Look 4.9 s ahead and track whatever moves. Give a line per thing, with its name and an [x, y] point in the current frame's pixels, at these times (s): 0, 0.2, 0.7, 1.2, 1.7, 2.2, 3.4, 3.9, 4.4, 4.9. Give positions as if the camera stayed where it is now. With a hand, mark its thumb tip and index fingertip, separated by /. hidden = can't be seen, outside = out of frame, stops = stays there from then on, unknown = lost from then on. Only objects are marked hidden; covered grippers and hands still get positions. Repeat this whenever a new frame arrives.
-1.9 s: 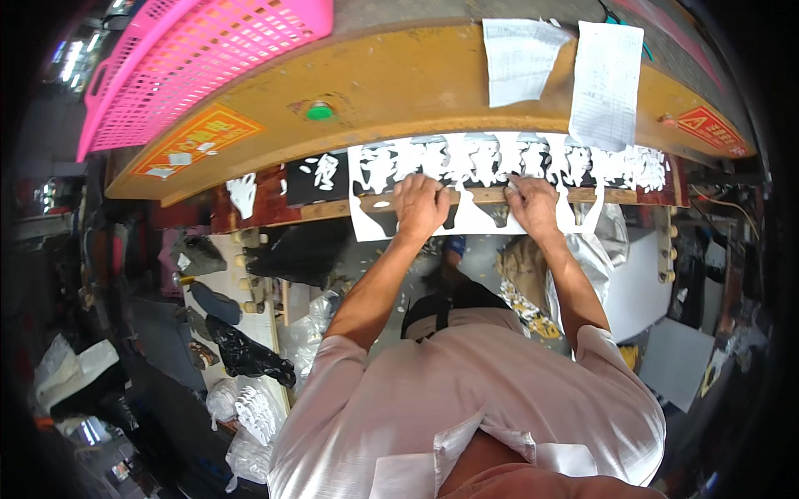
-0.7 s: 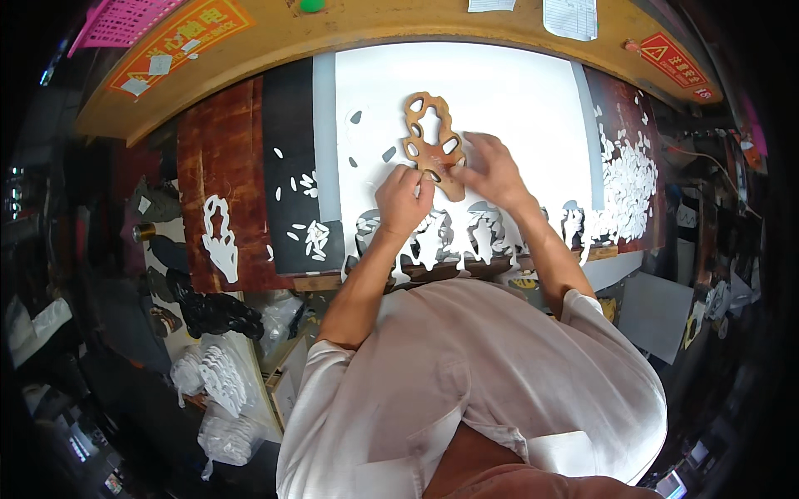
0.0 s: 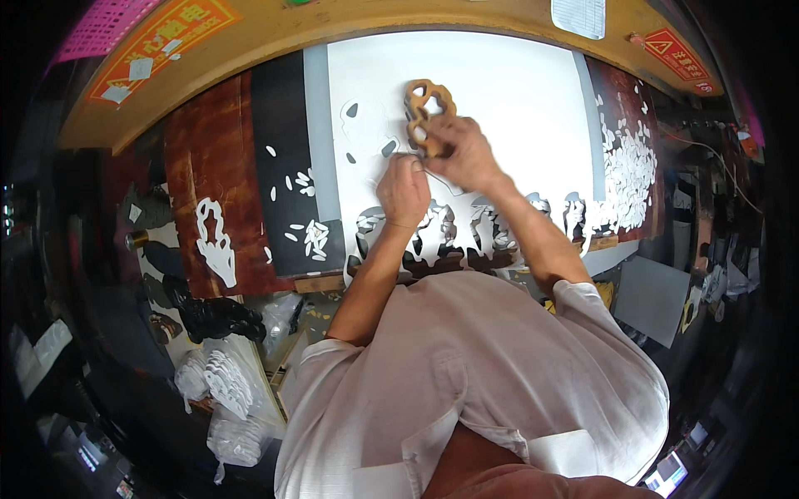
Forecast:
brown cutting die: [431, 119] [476, 95] [511, 103] [485, 102] [485, 91] hidden [492, 216] [528, 222] [538, 227] [535, 251]
large white sheet: [462, 137] [462, 137] [462, 137] [462, 137] [470, 137] [465, 191] [460, 230] [460, 230] [460, 230] [467, 253]
red-brown wooden sliding table: [215, 181] [215, 181] [215, 181] [215, 181] [216, 176] [216, 260] [264, 323] [264, 323] [264, 323] [265, 334]
left hand: [419, 165]/[418, 164] [431, 165]/[426, 163] [430, 164]/[428, 162] [425, 147]/[424, 146] [423, 118]/[423, 120] [464, 198]/[458, 199] [479, 260]/[472, 265] [485, 275]/[479, 276] [473, 291]/[473, 287] [475, 291]/[476, 289]
right hand: [427, 156]/[423, 125] [472, 109]/[467, 85] [502, 147]/[508, 113] [479, 141]/[479, 119] [483, 128]/[484, 105] [592, 182]/[609, 163] [493, 245]/[503, 216] [527, 244]/[524, 210] [525, 259]/[530, 236] [537, 267]/[541, 252]

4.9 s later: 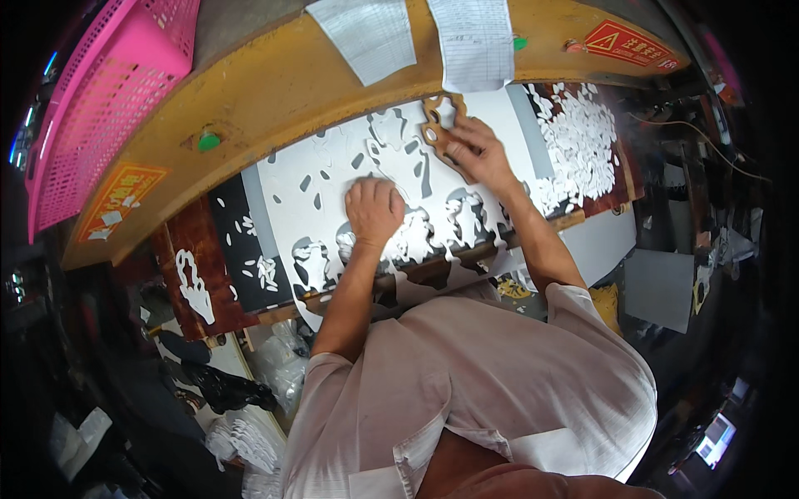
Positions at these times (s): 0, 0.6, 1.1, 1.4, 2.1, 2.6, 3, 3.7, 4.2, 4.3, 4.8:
brown cutting die: [447, 132] hidden hidden hidden [491, 285] [540, 328] [493, 338] [529, 281] [522, 303] stops
large white sheet: [399, 181] [400, 254] [414, 259] [414, 257] [420, 308] [420, 308] [420, 308] [420, 308] [428, 348] [428, 361] [426, 379]
red-brown wooden sliding table: [187, 249] [203, 329] [204, 329] [207, 332] [216, 367] [216, 367] [216, 367] [216, 367] [241, 395] [245, 409] [240, 415]
white cut-out piece: hidden hidden hidden hidden hidden [527, 331] [381, 349] [321, 402] [316, 396] [315, 397] [317, 405]
left hand: [393, 190]/[392, 184] [437, 255]/[429, 252] [433, 258]/[425, 258] [444, 293]/[435, 293] [470, 349]/[466, 352] [498, 376]/[486, 356] [374, 384]/[385, 377] [349, 412]/[345, 404] [343, 400]/[343, 395] [343, 400]/[344, 396] [341, 403]/[337, 398]
right hand: [458, 150]/[457, 133] [533, 227]/[548, 200] [481, 249]/[487, 238] [494, 280]/[496, 262] [486, 321]/[488, 290] [538, 352]/[545, 319] [497, 361]/[497, 329] [513, 315]/[520, 295] [564, 336]/[568, 320] [558, 356]/[576, 337] [510, 381]/[512, 376]

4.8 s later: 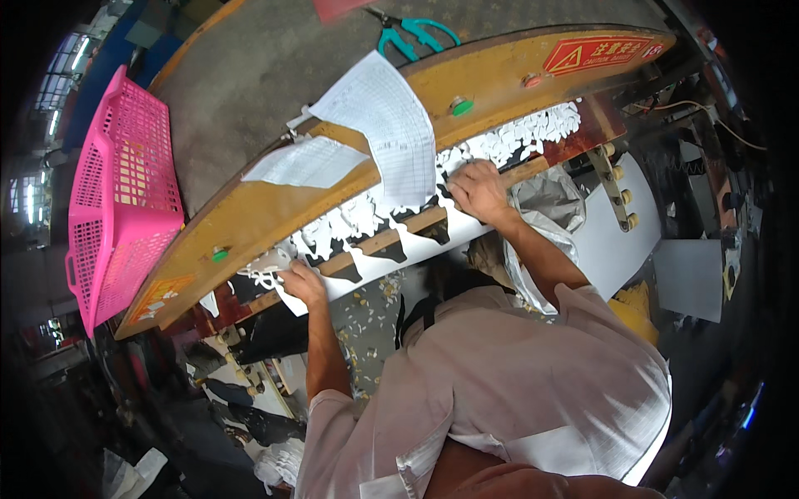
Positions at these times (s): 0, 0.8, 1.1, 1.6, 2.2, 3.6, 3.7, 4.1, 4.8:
brown cutting die: [439, 112] [439, 112] [427, 95] [440, 65] [518, 88] [471, 86] stops
large white sheet: [381, 231] [362, 198] [346, 154] stops
red-brown wooden sliding table: [212, 309] [199, 275] [197, 252] stops
white cut-out piece: [268, 264] [257, 270] [355, 151] [402, 112] [378, 135] [341, 187] [337, 197] [331, 216] [314, 238]
left hand: [291, 261]/[293, 265] [279, 265]/[278, 259] [387, 150]/[396, 143] [422, 127]/[433, 125] [399, 143]/[404, 140] [352, 208]/[360, 202] [349, 209]/[357, 201] [335, 227]/[349, 219] [308, 245]/[323, 234]
right hand: [454, 182]/[455, 176] [464, 155]/[466, 144] [426, 127]/[426, 98] [433, 55]/[435, 61] [544, 78]/[520, 83] [354, 195]/[341, 188] [344, 202]/[331, 195] [327, 218]/[323, 213] [305, 218]/[310, 218]

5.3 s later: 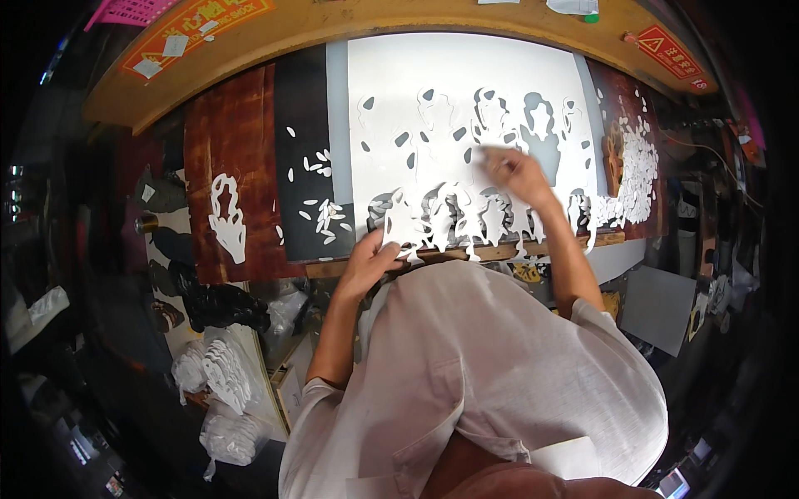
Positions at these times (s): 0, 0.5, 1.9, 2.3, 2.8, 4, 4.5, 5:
white cut-out piece: [407, 222] [433, 212] [415, 216] [422, 213] [305, 208] [227, 221] stops
left hand: [397, 242]/[402, 231] [403, 248]/[409, 229] [392, 213]/[397, 208] [416, 214]/[418, 201] [276, 204]/[286, 203] [358, 119]/[350, 137] [354, 119]/[356, 129] [364, 150]/[362, 157]
right hand: [488, 166]/[485, 144] [488, 187]/[486, 182] [442, 168]/[438, 150] [423, 179]/[420, 163] [400, 181]/[394, 174] [403, 146]/[398, 139] [371, 135]/[366, 127] [404, 191]/[402, 189]

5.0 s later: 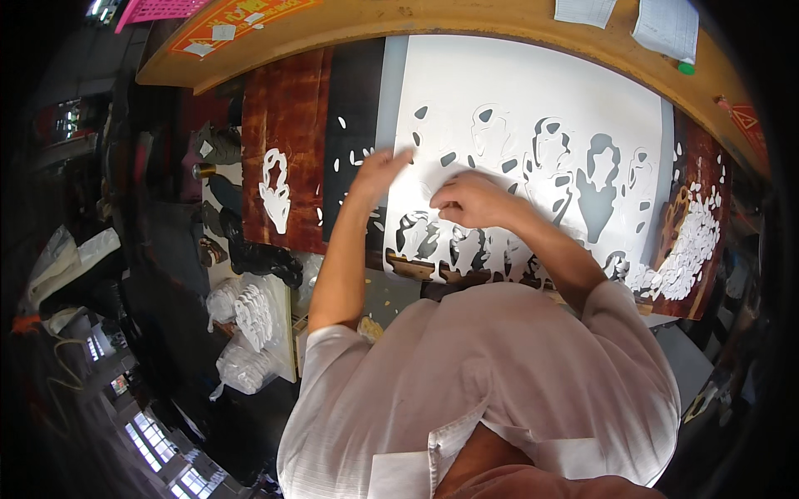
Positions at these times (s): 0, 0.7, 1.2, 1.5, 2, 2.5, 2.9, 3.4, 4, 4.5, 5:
left hand: [413, 153]/[412, 157] [414, 170]/[413, 169] [453, 143]/[454, 128] [466, 172]/[466, 155] [457, 190]/[457, 175] [467, 193]/[460, 172] [470, 194]/[462, 173] [483, 195]/[475, 178] [477, 191]/[469, 177] [470, 218]/[465, 220] [462, 220]/[476, 220]
right hand: [442, 206]/[440, 203] [437, 221]/[438, 221] [484, 147]/[480, 133] [492, 184]/[491, 185] [485, 194]/[474, 186] [485, 194]/[481, 186] [485, 194]/[477, 185] [489, 173]/[480, 172] [488, 167]/[478, 163] [527, 148]/[517, 141] [508, 183]/[500, 174]

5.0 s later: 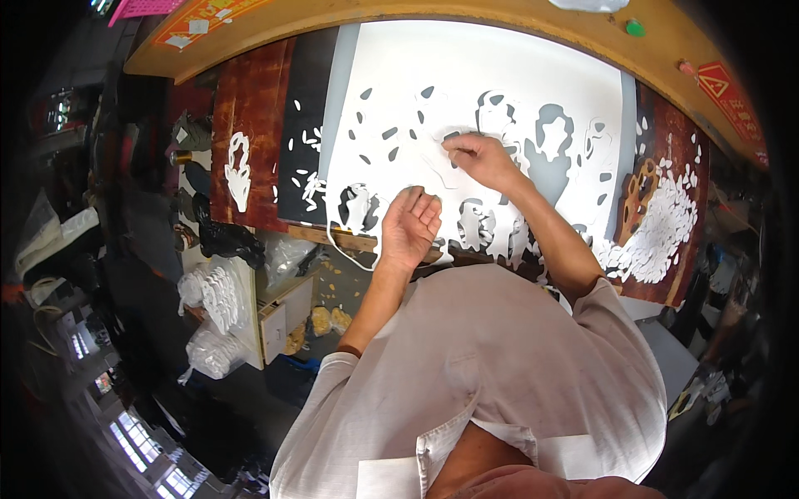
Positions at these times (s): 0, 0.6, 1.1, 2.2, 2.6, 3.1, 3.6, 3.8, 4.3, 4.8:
left hand: [403, 190]/[419, 192] [433, 167]/[439, 171] [421, 164]/[430, 176] [464, 194]/[465, 190] [466, 173]/[461, 173] [483, 150]/[463, 119] [480, 151]/[473, 124] [477, 151]/[472, 123] [539, 190]/[540, 175] [573, 176]/[563, 187]
right hand: [451, 155]/[444, 148] [439, 165]/[435, 157] [425, 166]/[427, 163] [489, 174]/[484, 163] [489, 175]/[492, 170] [494, 210]/[491, 208] [489, 141]/[490, 139] [508, 239]/[499, 236] [592, 169]/[587, 156] [591, 193]/[587, 173]

